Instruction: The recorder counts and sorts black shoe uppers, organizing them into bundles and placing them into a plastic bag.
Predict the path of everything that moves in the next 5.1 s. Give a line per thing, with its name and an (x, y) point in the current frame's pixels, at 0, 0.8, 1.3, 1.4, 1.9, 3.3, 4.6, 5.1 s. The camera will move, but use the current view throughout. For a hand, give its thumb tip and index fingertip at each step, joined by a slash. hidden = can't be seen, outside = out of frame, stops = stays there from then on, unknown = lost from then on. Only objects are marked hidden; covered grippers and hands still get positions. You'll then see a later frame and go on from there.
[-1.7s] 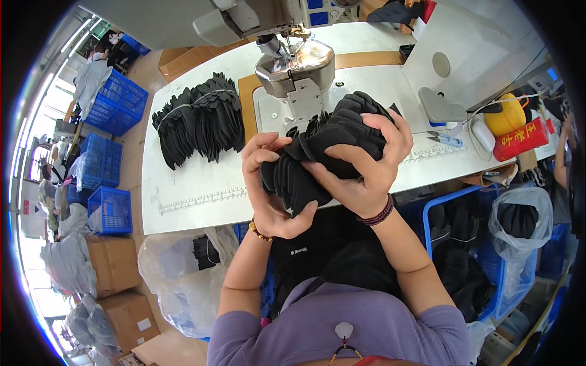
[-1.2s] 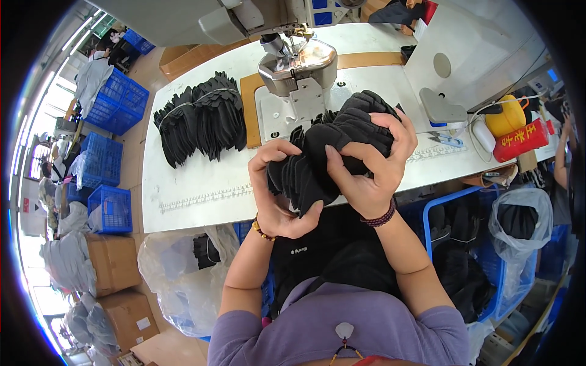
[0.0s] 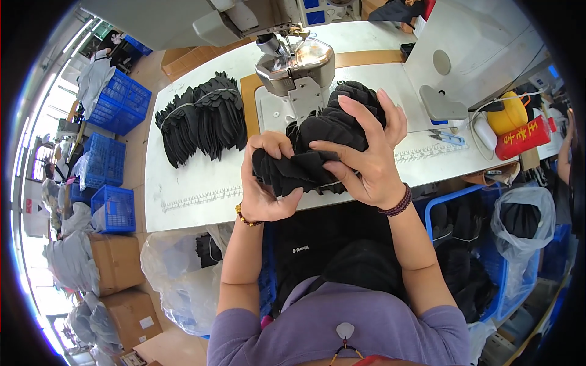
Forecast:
left hand: (301, 192)/(276, 153) (298, 190)/(272, 150) (301, 189)/(272, 152) (302, 189)/(272, 153) (310, 189)/(274, 155) (302, 181)/(278, 146) (302, 175)/(292, 122) (313, 177)/(280, 133)
right hand: (325, 165)/(319, 146) (324, 167)/(313, 157) (309, 184)/(318, 159) (308, 187)/(317, 159) (321, 172)/(320, 161) (319, 164)/(309, 155) (317, 154)/(307, 141) (303, 161)/(308, 143)

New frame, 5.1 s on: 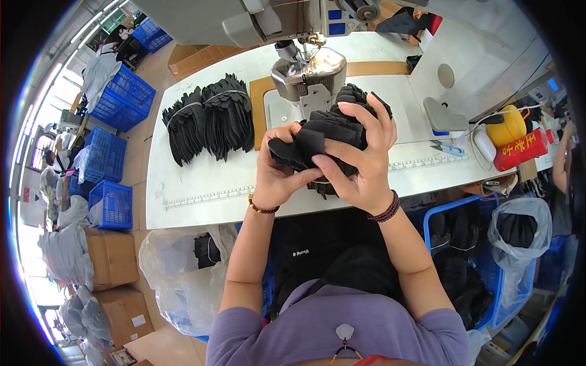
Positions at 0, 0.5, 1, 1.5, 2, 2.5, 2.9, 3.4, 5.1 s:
tied bundle of black shoe uppers: (333, 142) (335, 142) (333, 140) (334, 136) (337, 136) (341, 132) (343, 133) (344, 133) (186, 246)
left hand: (319, 181)/(291, 137) (318, 174)/(297, 126) (307, 166)/(289, 121) (311, 164)/(290, 118) (315, 160)/(293, 113) (322, 160)/(295, 110) (323, 168)/(288, 136) (326, 172)/(289, 115) (141, 260)/(144, 263)
right hand: (312, 165)/(318, 148) (316, 159)/(320, 146) (321, 151)/(324, 143) (309, 156)/(316, 131) (315, 149)/(321, 131) (325, 146)/(313, 136) (317, 152)/(324, 138) (319, 149)/(324, 138) (214, 266)/(204, 259)

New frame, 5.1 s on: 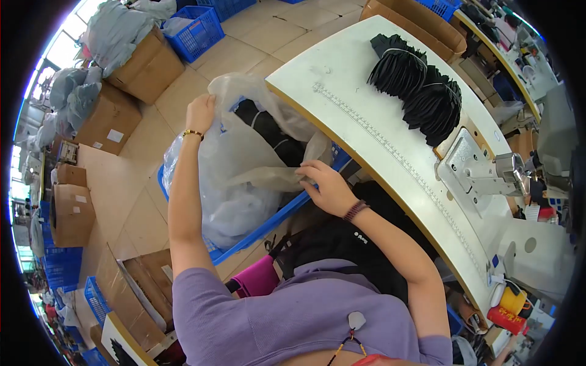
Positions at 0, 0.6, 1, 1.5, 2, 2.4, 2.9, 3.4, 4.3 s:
tied bundle of black shoe uppers: (434, 106) (434, 106) (424, 105) (443, 152) (460, 180) (472, 207) (468, 206) (469, 209) (469, 213)
large translucent plastic bag: (236, 165) (238, 150) stops
left hand: (214, 94)/(210, 100) (407, 79)/(401, 68) (441, 85)/(424, 91) (422, 146)/(427, 138) (453, 221)/(455, 179) (476, 248)/(498, 140) (482, 217)/(500, 197) (473, 217)/(489, 197) (476, 214)/(500, 192)
right hand: (302, 180)/(300, 164) (458, 139)/(461, 131) (431, 101)/(448, 109) (461, 184)/(477, 161) (459, 231)/(488, 204) (468, 238)/(486, 206) (484, 224)/(493, 200) (481, 227)/(501, 226) (476, 227)/(485, 226)

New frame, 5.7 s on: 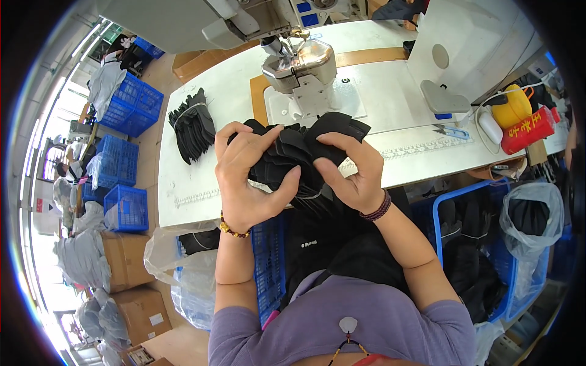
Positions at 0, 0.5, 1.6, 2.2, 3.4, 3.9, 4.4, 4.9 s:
left hand: (288, 171)/(280, 132) (290, 171)/(283, 134) (297, 170)/(290, 123) (298, 170)/(292, 121) (287, 179)/(287, 136) (276, 183)/(282, 133) (273, 181)/(263, 103) (271, 182)/(268, 104)
right hand: (321, 157)/(322, 136) (329, 152)/(332, 130) (322, 158)/(327, 137) (323, 155)/(319, 138) (314, 166)/(314, 138) (314, 162)/(312, 139) (322, 154)/(306, 130) (308, 170)/(305, 145)

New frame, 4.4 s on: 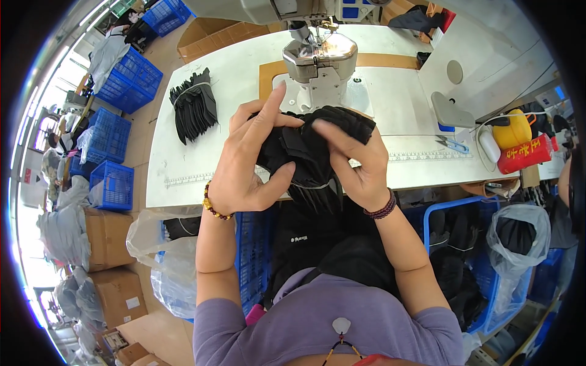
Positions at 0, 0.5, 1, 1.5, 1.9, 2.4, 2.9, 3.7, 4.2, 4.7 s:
left hand: (281, 168)/(284, 86) (278, 169)/(289, 87) (283, 168)/(292, 84) (299, 171)/(294, 91) (303, 175)/(299, 100) (298, 168)/(304, 98) (292, 178)/(298, 110) (287, 173)/(299, 113) (291, 170)/(300, 118) (301, 164)/(299, 108)
right hand: (332, 147)/(322, 120) (316, 162)/(317, 136) (324, 153)/(321, 128) (317, 157)/(317, 138) (314, 172)/(316, 141) (319, 152)/(320, 116) (315, 159)/(317, 138) (324, 153)/(311, 138) (312, 162)/(313, 144) (318, 152)/(313, 131)

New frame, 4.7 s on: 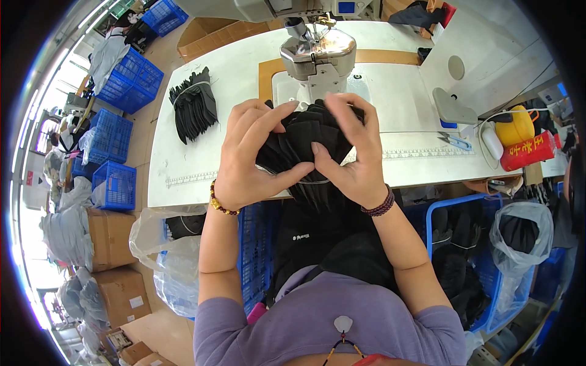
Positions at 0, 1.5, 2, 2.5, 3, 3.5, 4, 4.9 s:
tied bundle of black shoe uppers: (309, 148) (300, 149) (294, 146) (292, 147) (292, 146) (295, 147) (298, 148) (304, 150)
left hand: (301, 162)/(297, 106) (295, 166)/(268, 99) (276, 167)/(257, 125) (276, 165)/(257, 122) (292, 173)/(259, 119) (288, 167)/(263, 110) (288, 161)/(270, 102) (304, 181)/(277, 109)
right hand: (318, 150)/(312, 129) (307, 156)/(307, 146) (289, 167)/(305, 142) (304, 148)/(295, 132) (291, 157)/(301, 144) (305, 150)/(304, 140) (302, 145)/(306, 136) (320, 151)/(305, 132)

